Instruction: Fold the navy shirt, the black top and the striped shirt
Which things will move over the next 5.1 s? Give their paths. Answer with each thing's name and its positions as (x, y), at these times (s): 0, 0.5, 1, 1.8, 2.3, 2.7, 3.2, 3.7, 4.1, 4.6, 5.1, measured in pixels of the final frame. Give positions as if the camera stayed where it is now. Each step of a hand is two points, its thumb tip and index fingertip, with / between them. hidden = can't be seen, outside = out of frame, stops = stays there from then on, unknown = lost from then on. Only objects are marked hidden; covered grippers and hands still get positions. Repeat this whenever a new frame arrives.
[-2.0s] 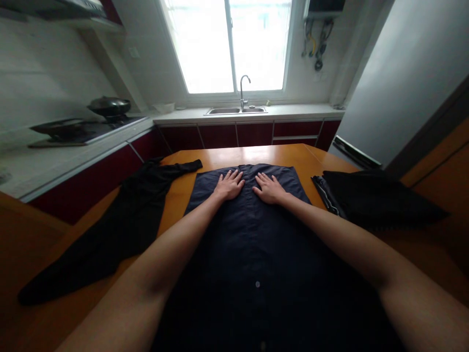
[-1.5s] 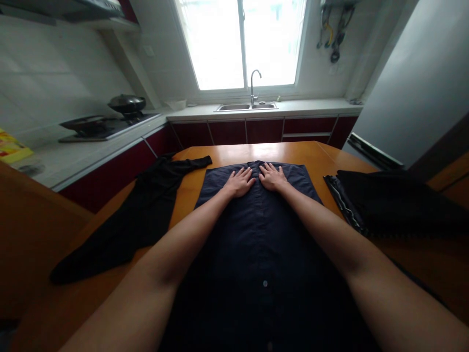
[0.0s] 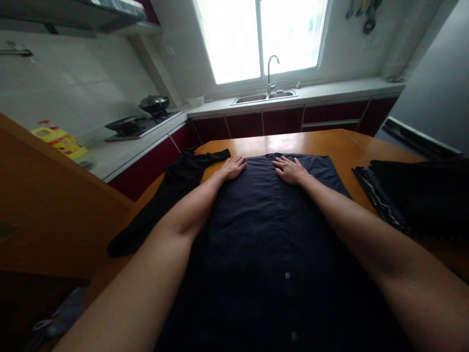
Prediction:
left hand: (245, 163)/(244, 157) (283, 181)/(282, 169) (276, 180)/(280, 168) (276, 179)/(280, 168) (275, 179)/(279, 165) (267, 200)/(277, 183) (241, 167)/(238, 160) (270, 177)/(270, 166) (272, 167)/(272, 159) stops
right hand: (275, 169)/(272, 162) (293, 152)/(290, 143) (294, 180)/(293, 168) (297, 216)/(298, 196) (285, 191)/(286, 177) (272, 202)/(270, 187) (272, 202)/(271, 186) (276, 187)/(281, 174) (299, 160)/(301, 153) (275, 166)/(276, 158) (275, 163)/(273, 155)

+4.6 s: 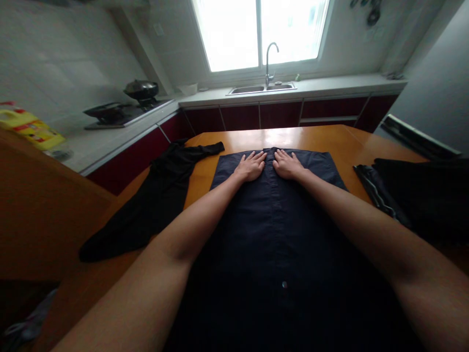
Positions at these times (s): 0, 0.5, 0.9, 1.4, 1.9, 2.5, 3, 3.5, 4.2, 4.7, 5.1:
left hand: (264, 163)/(267, 154) (266, 163)/(269, 155) (262, 162)/(263, 153) (263, 162)/(263, 153) (263, 162)/(263, 153) (254, 182)/(260, 169) (264, 198)/(264, 181) outside/(290, 349) outside/(297, 291) (241, 214)/(234, 197) (273, 245)/(264, 217)
right hand: (272, 162)/(274, 154) (272, 158)/(271, 151) (285, 155)/(289, 149) (291, 187)/(295, 174) (311, 151)/(323, 143) (265, 179)/(264, 167) (269, 176)/(266, 165) outside/(278, 292) (319, 295)/(311, 252) (334, 227)/(343, 208) (317, 238)/(327, 217)

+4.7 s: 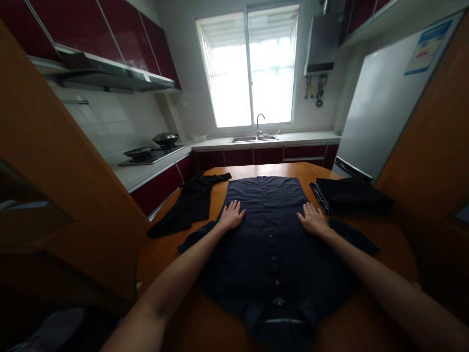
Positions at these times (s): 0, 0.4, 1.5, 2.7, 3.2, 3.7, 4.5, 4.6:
left hand: (246, 208)/(241, 201) (264, 221)/(259, 211) (261, 226)/(260, 215) (240, 313)/(275, 287) outside/(277, 301) outside/(273, 300) (264, 340)/(272, 287) outside/(270, 287)
right hand: (297, 212)/(303, 204) (288, 217)/(294, 208) (269, 228)/(269, 219) (319, 308)/(287, 287) outside/(292, 297) (315, 347)/(294, 297) (301, 331)/(286, 286) (304, 338)/(288, 287)

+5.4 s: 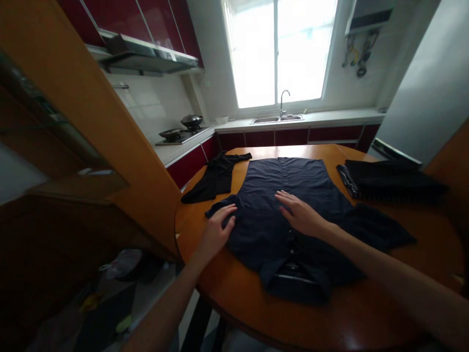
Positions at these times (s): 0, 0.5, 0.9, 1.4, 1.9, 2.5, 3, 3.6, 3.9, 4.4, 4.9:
left hand: (234, 218)/(239, 210) (211, 211)/(208, 209) (210, 215)/(207, 216) (258, 191)/(257, 187) (238, 194)/(236, 196) (243, 192)/(245, 193) (250, 195)/(256, 191) (252, 199)/(255, 190) (245, 193)/(247, 188) (254, 201)/(258, 193) (253, 198)/(254, 188)
right hand: (280, 209)/(273, 197) (262, 205)/(255, 202) (263, 202)/(257, 201) (262, 194)/(259, 188) (260, 206)/(256, 202) (262, 205)/(256, 200) (263, 202)/(253, 197) (252, 218)/(253, 201) stops

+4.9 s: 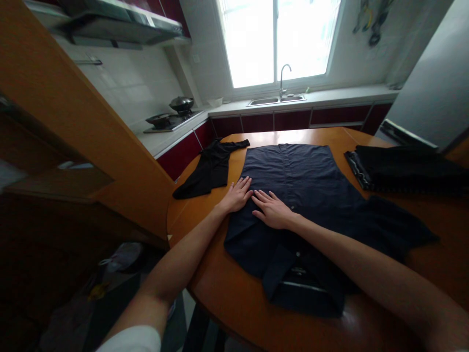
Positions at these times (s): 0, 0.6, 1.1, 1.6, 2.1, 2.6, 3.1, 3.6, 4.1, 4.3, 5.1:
left hand: (252, 190)/(253, 179) (250, 227)/(253, 207) (236, 205)/(244, 199) (249, 192)/(252, 184) (229, 179)/(233, 175) (233, 188)/(238, 181) (230, 196)/(230, 195) (228, 193)/(230, 194) (241, 191)/(246, 184) (248, 199)/(252, 188) (257, 208)/(260, 194)
right hand: (253, 212)/(251, 197) (258, 209)/(252, 197) (258, 209)/(251, 197) (258, 209)/(251, 198) (257, 208)/(251, 198) (247, 237)/(235, 230) (260, 205)/(253, 201) (259, 206)/(253, 201) (259, 207)/(253, 201) (259, 207)/(253, 201) (263, 203)/(259, 193)

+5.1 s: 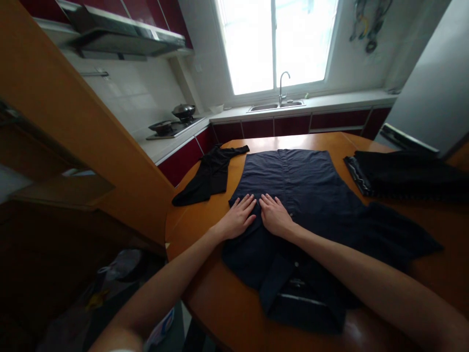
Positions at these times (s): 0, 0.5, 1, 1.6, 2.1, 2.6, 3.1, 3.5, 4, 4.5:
left hand: (255, 216)/(259, 201) (246, 256)/(255, 232) (256, 192)/(260, 176) (270, 199)/(266, 187) (269, 198)/(266, 187) (268, 197)/(266, 187) (267, 197)/(266, 187) (299, 216)/(307, 211) (333, 226)/(342, 228) (335, 232)/(341, 236)
right hand: (262, 211)/(257, 200) (261, 211)/(257, 200) (266, 196)/(260, 193) (291, 170)/(286, 164) (431, 216)/(427, 218) (406, 216)/(407, 219) (356, 179)/(356, 181) (358, 200)/(358, 202) (365, 201)/(360, 201) (369, 201)/(361, 201)

